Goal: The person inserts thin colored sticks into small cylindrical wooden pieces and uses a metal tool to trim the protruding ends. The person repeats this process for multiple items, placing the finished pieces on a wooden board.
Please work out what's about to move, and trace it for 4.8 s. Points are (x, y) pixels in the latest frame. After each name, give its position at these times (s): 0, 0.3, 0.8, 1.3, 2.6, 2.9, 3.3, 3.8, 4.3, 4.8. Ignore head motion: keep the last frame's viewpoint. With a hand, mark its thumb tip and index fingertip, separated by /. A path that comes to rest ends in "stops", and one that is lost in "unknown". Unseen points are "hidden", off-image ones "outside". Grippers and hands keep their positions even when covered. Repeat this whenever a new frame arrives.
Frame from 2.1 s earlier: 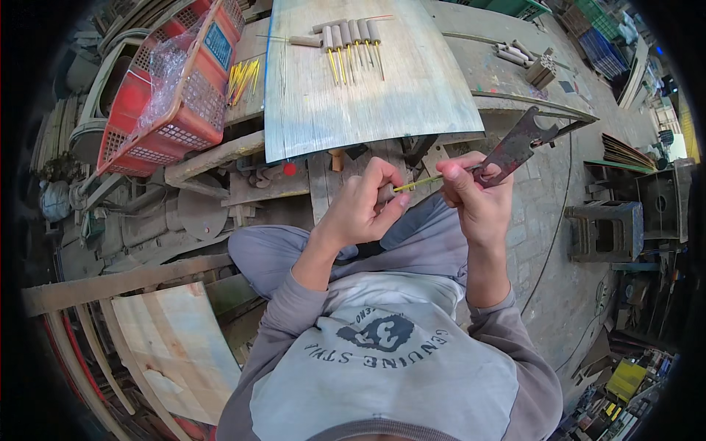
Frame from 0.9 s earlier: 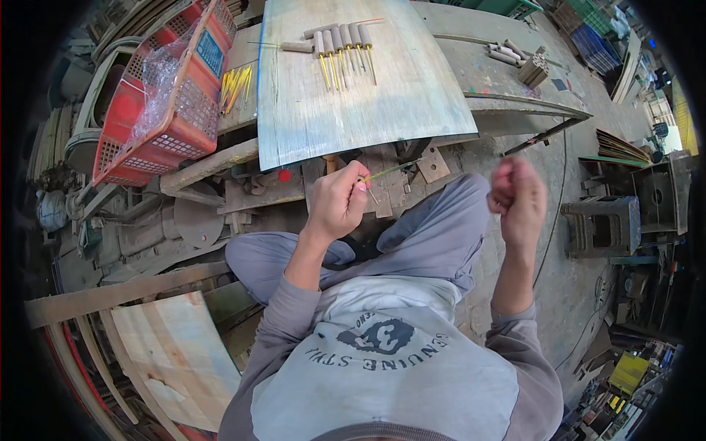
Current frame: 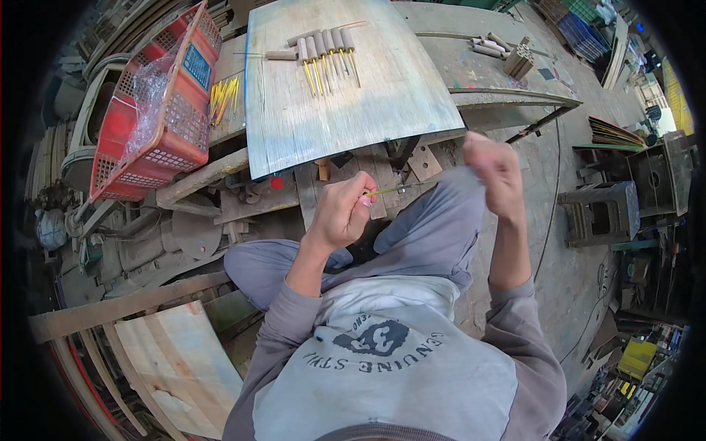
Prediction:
flat metal wrench: (459, 182) (449, 183) (494, 170) (530, 150) (443, 58) stops
wooden cylinder with yellow stick: (367, 195) (373, 197) (366, 198) (360, 199) (340, 218) (337, 203) (373, 39) (367, 38) stops
left hand: (366, 197)/(367, 193) (375, 202)/(374, 199) (372, 202)/(371, 201) (359, 202)/(361, 200) (348, 221)/(341, 217) (346, 208)/(335, 189) (267, 206)/(256, 197) (253, 221)/(247, 214) (301, 205)/(296, 196) (326, 202)/(319, 187)
right hand: (485, 149)/(487, 175) (494, 140)/(489, 165) (493, 138)/(486, 173) (451, 133)/(454, 165) (399, 210)/(396, 202) (403, 181)/(402, 179) (382, 64)/(385, 73) (472, 50)/(482, 55) (517, 70)/(531, 71) (510, 74)/(514, 73)

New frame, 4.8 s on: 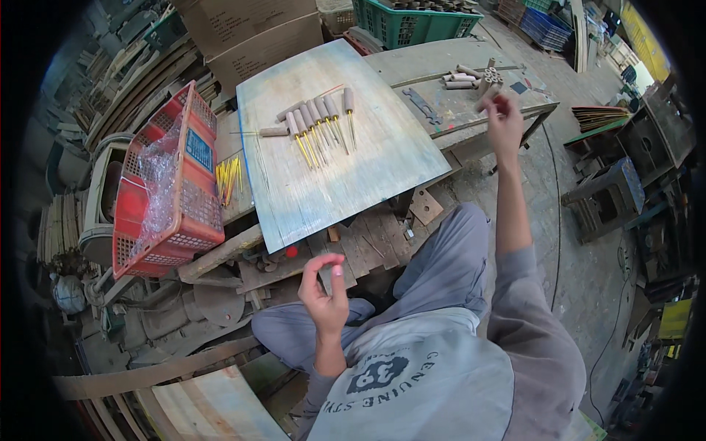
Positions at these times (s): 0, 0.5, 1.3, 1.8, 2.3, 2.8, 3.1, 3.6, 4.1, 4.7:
flat metal wrench: (421, 106) (421, 106) (421, 106) (421, 106) (421, 106) (421, 106) (421, 106) (418, 97) (416, 151) (447, 186)
small wooden cylinder: (487, 99) (277, 299) (259, 328) (282, 253) (301, 265) (298, 281) (290, 284) (296, 276) (305, 265) (325, 256)
thin yellow stick with dark end: hidden hidden (229, 178) (302, 219) (318, 260) (330, 259) (321, 252) (311, 241) (339, 226) (360, 228)
left hand: (339, 268)/(331, 254) (271, 293)/(282, 280) (249, 329)/(262, 311) (292, 256)/(277, 240) (314, 266)/(304, 248) (313, 274)/(300, 269) (303, 272)/(295, 269) (301, 273)/(296, 270) (314, 255)/(311, 256) (336, 250)/(332, 249)
right hand: (482, 104)/(486, 101) (279, 235)/(271, 233) (227, 164)/(220, 165) (336, 182)/(333, 169) (353, 243)/(350, 237) (351, 247)/(345, 242) (352, 232)/(339, 194) (424, 102)/(434, 96) (418, 166)/(426, 166) (423, 181)/(446, 197)

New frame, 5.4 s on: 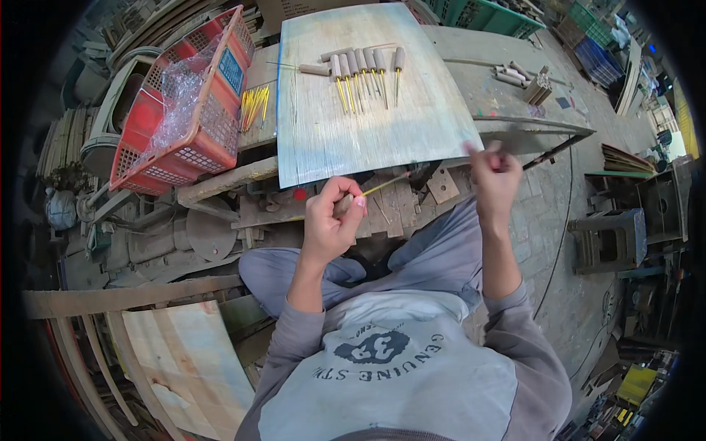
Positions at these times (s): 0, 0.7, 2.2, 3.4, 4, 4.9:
flat metal wrench: (503, 148) (524, 145) (542, 122) (467, 87) stops
small wooden cylinder: (344, 204) (352, 212) (347, 210) (356, 198) (388, 59) (388, 59)
thin yellow stick with dark end: (386, 184) (396, 189) (383, 185) (383, 184) (397, 88) (397, 88)
left hand: (362, 198)/(357, 196) (365, 205)/(359, 204) (357, 200)/(354, 199) (361, 203)/(358, 169) (314, 194)/(286, 159) (299, 226)/(287, 199)
right hand: (470, 150)/(490, 174) (459, 149)/(472, 166) (484, 110)/(504, 131) (412, 179)/(413, 168) (447, 117)/(441, 115) (494, 78)/(495, 71)

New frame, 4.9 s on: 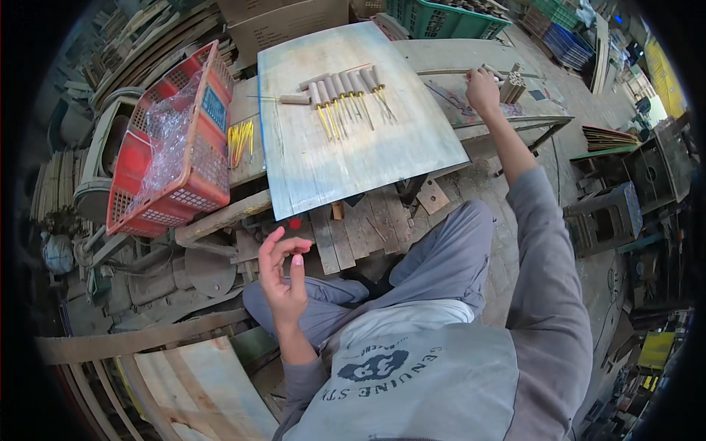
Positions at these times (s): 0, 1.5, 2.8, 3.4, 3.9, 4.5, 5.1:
small wooden cylinder: (474, 75) (291, 286) (282, 253) (314, 240) (315, 243) (312, 250) (313, 250)
thin yellow stick: hidden hidden (303, 155) (365, 213) (361, 217) (361, 226) (361, 226)
left hand: (298, 256)/(283, 231) (279, 276)/(301, 292) (288, 262)/(280, 244) (328, 246)/(315, 224) (326, 249)/(322, 227) (324, 254)/(321, 231) (326, 254)/(324, 233)
right hand: (467, 82)/(466, 75) (268, 144)/(264, 143) (307, 142)/(304, 140) (358, 223)/(358, 209) (354, 227)/(354, 216) (352, 235)/(353, 224) (352, 234)/(352, 223)

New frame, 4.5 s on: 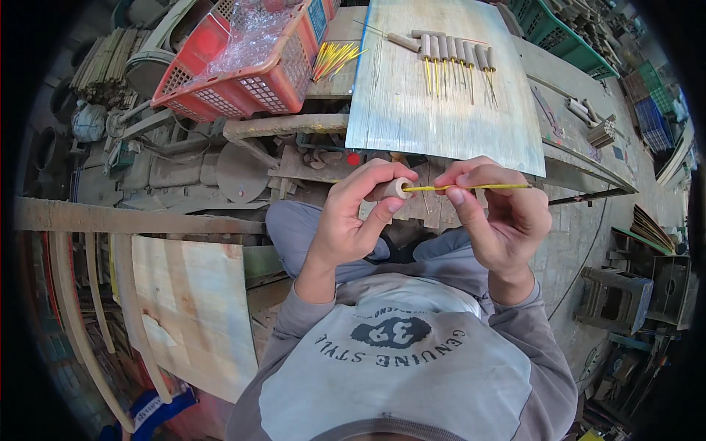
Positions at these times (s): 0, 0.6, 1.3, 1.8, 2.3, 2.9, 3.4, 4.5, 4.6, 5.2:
flat metal wrench: (546, 110) (546, 110) (546, 110) (546, 110) (546, 110) (542, 108) (562, 199) (514, 187) (598, 188) (588, 209)
small wooden cylinder: (389, 190) (391, 191) (381, 200) (378, 206) (380, 200) (390, 190) (410, 189) (429, 196) (424, 196) (430, 199)
thin yellow stick: (466, 187) (465, 188) (454, 184) (453, 197) (444, 184) (436, 170) (462, 181) (483, 198) (480, 197) (486, 195)
left hand: (401, 200)/(407, 175) (403, 201)/(409, 178) (406, 202)/(396, 184) (402, 203)/(395, 196) (399, 197)/(393, 190) (407, 188)/(402, 182) (427, 187)/(420, 184) (445, 195)/(441, 192) (442, 197)/(436, 194) (447, 200)/(442, 194)
right hand: (451, 193)/(459, 182) (451, 191)/(459, 181) (441, 192)/(442, 180) (438, 203)/(443, 193) (444, 210)/(446, 170) (546, 114)/(552, 114) (523, 186)/(534, 206) (526, 170)/(531, 194) (557, 162)/(558, 186) (527, 195)/(523, 189)

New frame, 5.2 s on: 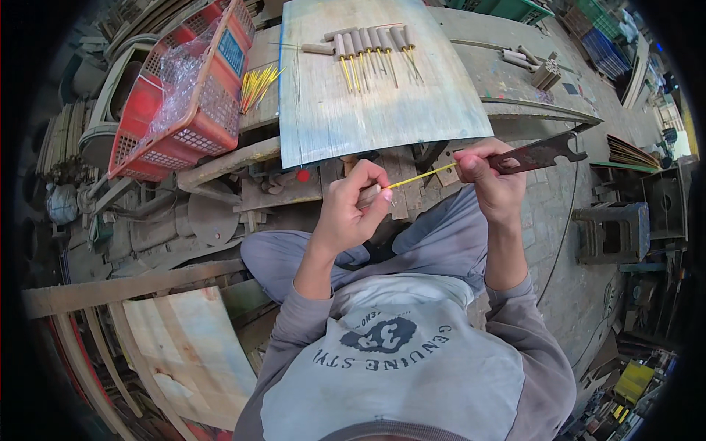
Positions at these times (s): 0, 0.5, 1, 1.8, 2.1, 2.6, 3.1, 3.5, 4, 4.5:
flat metal wrench: (535, 154) (507, 129) (520, 134) (436, 145) (548, 116) (467, 113) (494, 112) (488, 121) (517, 109) (452, 141)
small wooden cylinder: (370, 195) (365, 192) (355, 193) (358, 196) (358, 199) (382, 194) (385, 178) (370, 186) (336, 182) (336, 186)
thin yellow stick: (422, 175) (417, 167) (402, 168) (400, 174) (399, 176) (419, 168) (422, 156) (413, 162) (387, 151) (391, 159)
left hand: (386, 191)/(381, 186) (382, 187)/(374, 184) (368, 187)/(364, 186) (368, 192)/(366, 192) (370, 192)/(367, 191) (398, 194)/(394, 173) (399, 182)/(397, 163) (388, 183)/(385, 176) (352, 176)/(349, 172) (351, 183)/(349, 180)
right hand: (464, 161)/(459, 156) (489, 133)/(451, 141) (513, 155)/(498, 144) (470, 173)/(456, 169) (547, 146)/(527, 136) (443, 157)/(427, 150) (451, 136)/(444, 137) (441, 146)/(435, 144) (530, 127)/(505, 121) (475, 160)/(468, 154)

